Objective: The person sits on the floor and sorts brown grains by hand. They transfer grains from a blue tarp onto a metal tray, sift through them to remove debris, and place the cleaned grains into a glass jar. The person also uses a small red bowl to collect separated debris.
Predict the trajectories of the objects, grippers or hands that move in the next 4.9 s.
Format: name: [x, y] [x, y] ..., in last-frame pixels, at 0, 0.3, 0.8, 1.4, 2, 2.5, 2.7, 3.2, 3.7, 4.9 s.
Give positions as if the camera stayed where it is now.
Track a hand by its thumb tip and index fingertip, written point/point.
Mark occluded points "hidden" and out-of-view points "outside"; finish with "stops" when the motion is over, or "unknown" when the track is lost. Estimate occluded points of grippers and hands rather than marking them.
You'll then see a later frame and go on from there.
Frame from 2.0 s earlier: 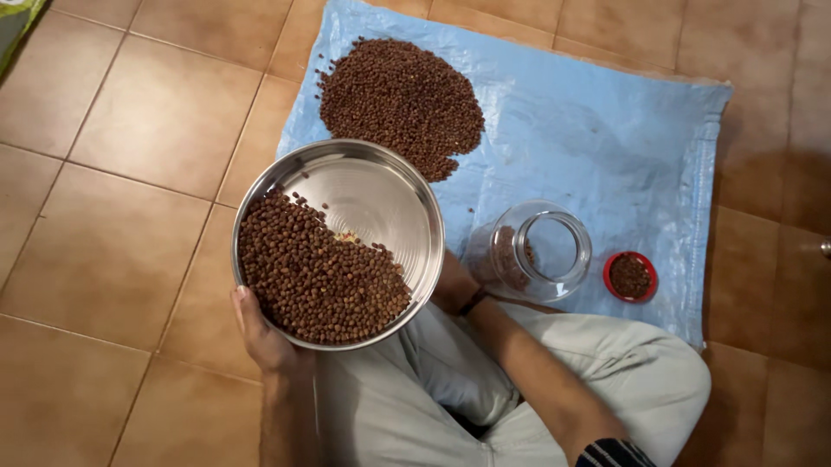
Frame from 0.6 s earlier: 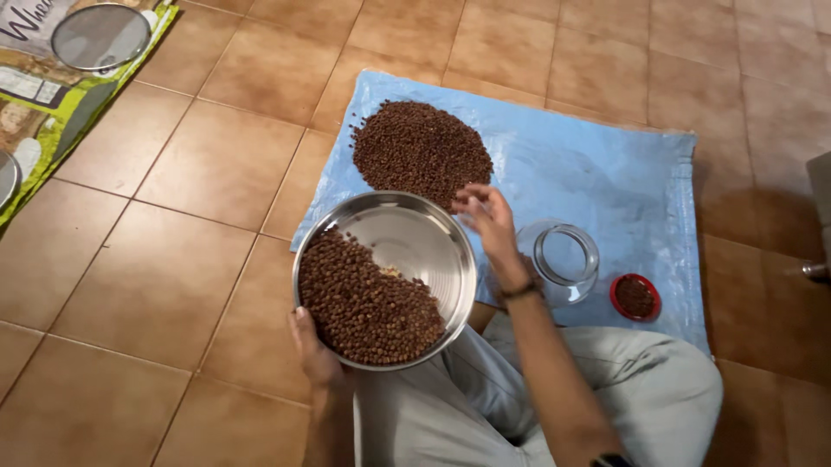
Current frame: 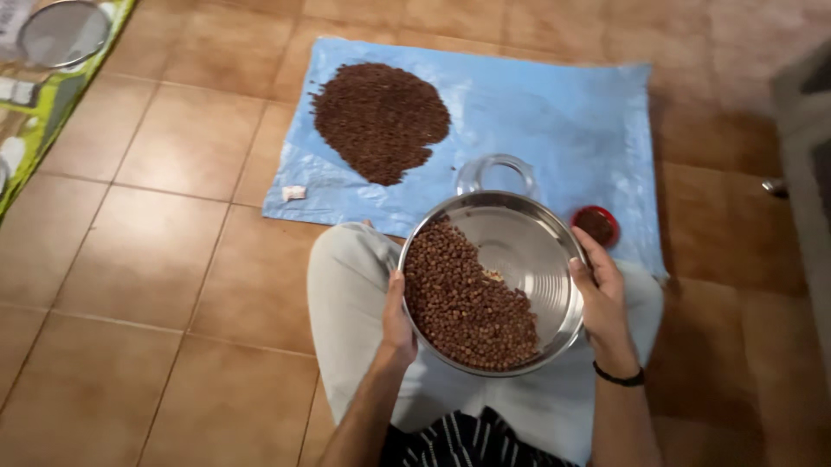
round steel tray of brown grains: [493, 283] [563, 318] [597, 336] [595, 333] [591, 333] [592, 319] [586, 323] [587, 326] [568, 332] [563, 337]
left hand: [395, 274]/[415, 260] [471, 296]/[491, 288] [516, 300]/[531, 298] [514, 301]/[530, 294] [514, 298]/[529, 293] [512, 266]/[526, 263] [514, 268]/[528, 260] [515, 275]/[523, 264] [498, 284]/[510, 267] [494, 289]/[509, 272]
right hand: [569, 259]/[572, 231] [620, 316]/[646, 283] [568, 357]/[609, 316] [554, 326]/[581, 282] [628, 304]/[642, 275] [672, 337]/[684, 314] [667, 352]/[672, 333] [666, 327]/[658, 310] [652, 350]/[656, 344] [528, 323]/[515, 310]

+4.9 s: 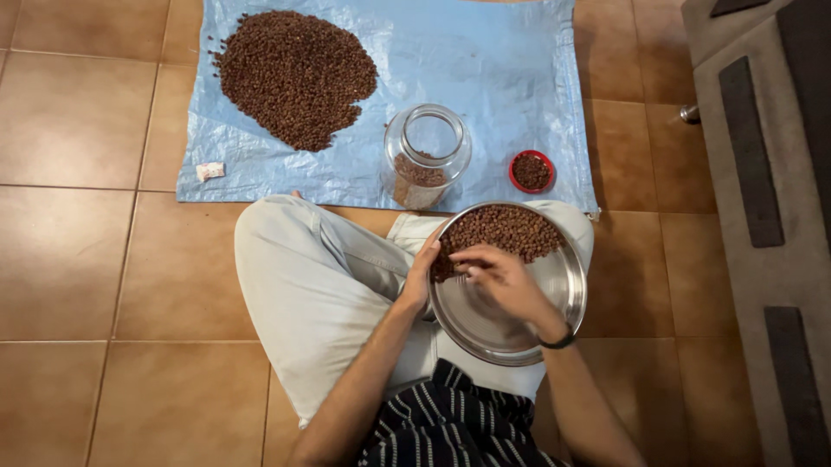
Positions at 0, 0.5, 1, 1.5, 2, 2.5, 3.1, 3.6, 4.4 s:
round steel tray of brown grains: [506, 283] [506, 283] [506, 286] [508, 291] [501, 273] [492, 253] [436, 158] stops
left hand: [435, 242]/[451, 222] [441, 246]/[452, 223] [438, 244]/[449, 230] [437, 245]/[450, 230] [410, 247]/[428, 230] [399, 213]/[415, 198] [344, 118]/[363, 113] [351, 123]/[365, 117] [345, 163]/[338, 140]
right hand: [469, 273]/[456, 262] [483, 271]/[471, 262] [496, 284]/[484, 275] [581, 265]/[577, 254] [587, 249]/[573, 235] [586, 229]/[569, 216] [527, 143]/[517, 133] [522, 151]/[515, 142] [414, 163]/[406, 137]

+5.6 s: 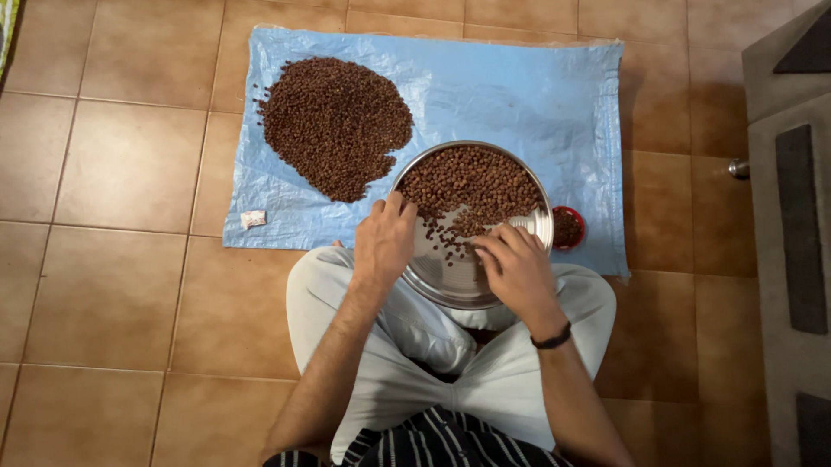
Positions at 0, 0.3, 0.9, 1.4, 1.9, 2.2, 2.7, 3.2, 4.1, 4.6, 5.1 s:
left hand: [408, 221]/[410, 214] [409, 222]/[412, 216] [415, 227]/[412, 216] [418, 235]/[415, 229] [427, 248]/[433, 237] [419, 249]/[418, 244] [448, 320]/[472, 333] [424, 264]/[416, 261] [434, 271]/[439, 270] [408, 245]/[411, 247] [424, 266]/[430, 262]
right hand: [480, 253]/[475, 243] [460, 247]/[460, 239] [460, 241]/[464, 237] [455, 238]/[455, 230] [456, 241]/[457, 232] [535, 237]/[530, 237] [446, 360]/[433, 345] [507, 270]/[502, 253] [497, 273]/[478, 255] [480, 275]/[461, 254] [495, 285]/[479, 268]

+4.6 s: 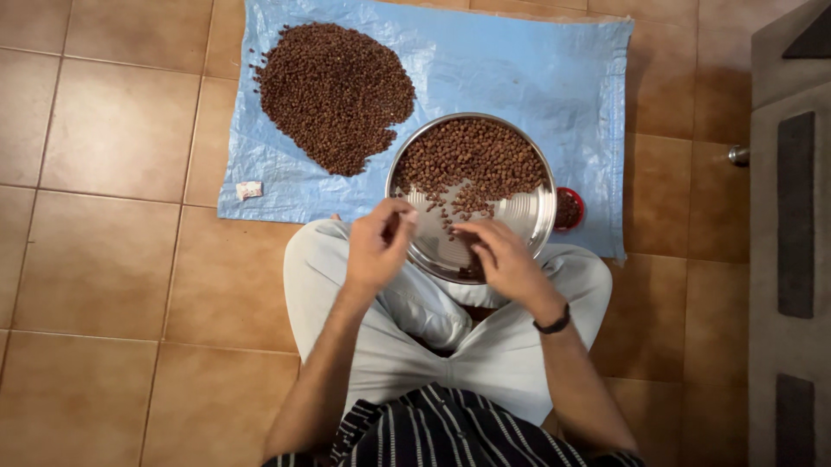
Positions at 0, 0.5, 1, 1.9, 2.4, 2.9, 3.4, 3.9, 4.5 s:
left hand: [407, 215]/[410, 217] [422, 238]/[428, 234] [431, 229]/[434, 229] [433, 219]/[430, 209] [433, 226]/[434, 218] [446, 219]/[450, 211] [467, 214]/[475, 207] [397, 204]/[410, 221] [447, 248]/[442, 244]
right hand: [478, 248]/[460, 226] [493, 259]/[477, 241] [499, 243]/[488, 219] [491, 235]/[479, 215] [526, 233]/[524, 223] [489, 226]/[489, 220] [530, 232]/[532, 226] [509, 239]/[510, 234] [493, 237]/[491, 222]

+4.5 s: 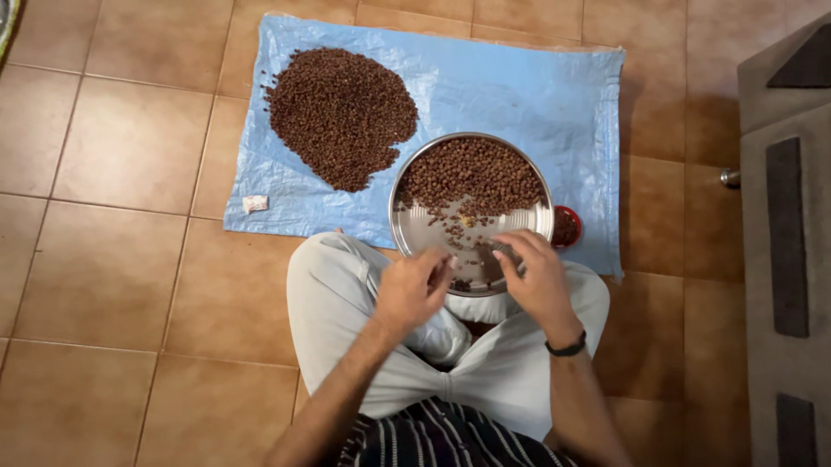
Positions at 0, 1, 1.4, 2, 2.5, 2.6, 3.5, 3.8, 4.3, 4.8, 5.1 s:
left hand: [450, 263]/[445, 260] [430, 227]/[432, 219] [400, 209]/[400, 216] [412, 213]/[421, 206] [400, 214]/[398, 211] [367, 213]/[370, 221] [419, 236]/[417, 231] [417, 220]/[416, 214] [438, 239]/[440, 234] [379, 199]/[391, 214] [416, 217]/[414, 194]
right hand: [494, 253]/[492, 239] [459, 233]/[454, 224] [457, 236]/[457, 226] [485, 230]/[479, 225] [443, 227]/[444, 220] [453, 235]/[453, 231] [488, 234]/[485, 213] [494, 236]/[488, 219] [496, 233]/[487, 217] [478, 243]/[480, 237] [488, 232]/[492, 225]

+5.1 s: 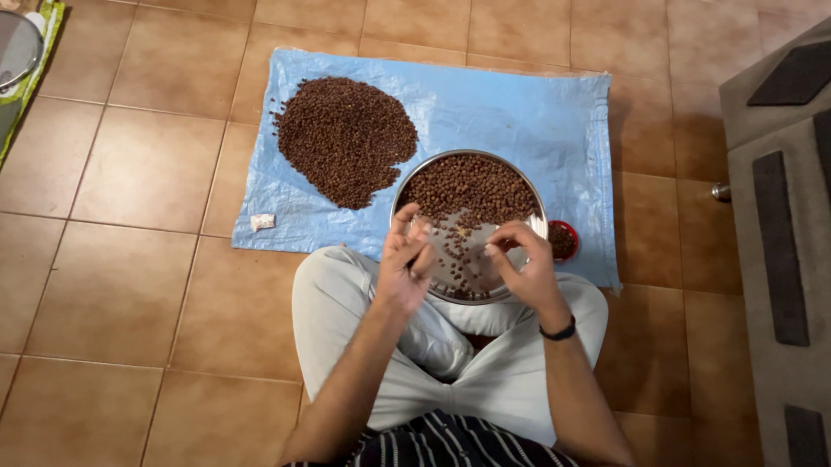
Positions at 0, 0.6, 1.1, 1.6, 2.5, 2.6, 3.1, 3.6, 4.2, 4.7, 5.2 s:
left hand: [417, 237]/[415, 214] [426, 221]/[431, 241] [443, 235]/[453, 226] [442, 239]/[445, 229] [452, 236]/[452, 240] [436, 247]/[443, 260] [431, 250]/[440, 262] [424, 245]/[429, 239] [423, 259]/[426, 255] [438, 260]/[446, 252] [443, 250]/[452, 287]
right hand: [486, 249]/[489, 243] [479, 242]/[471, 225] [502, 247]/[498, 238] [476, 234]/[470, 226] [498, 243]/[496, 236] [490, 246]/[487, 240] [488, 257]/[487, 235] [489, 263]/[476, 236] [476, 262]/[468, 250] [480, 267]/[474, 255] [472, 277]/[474, 267]

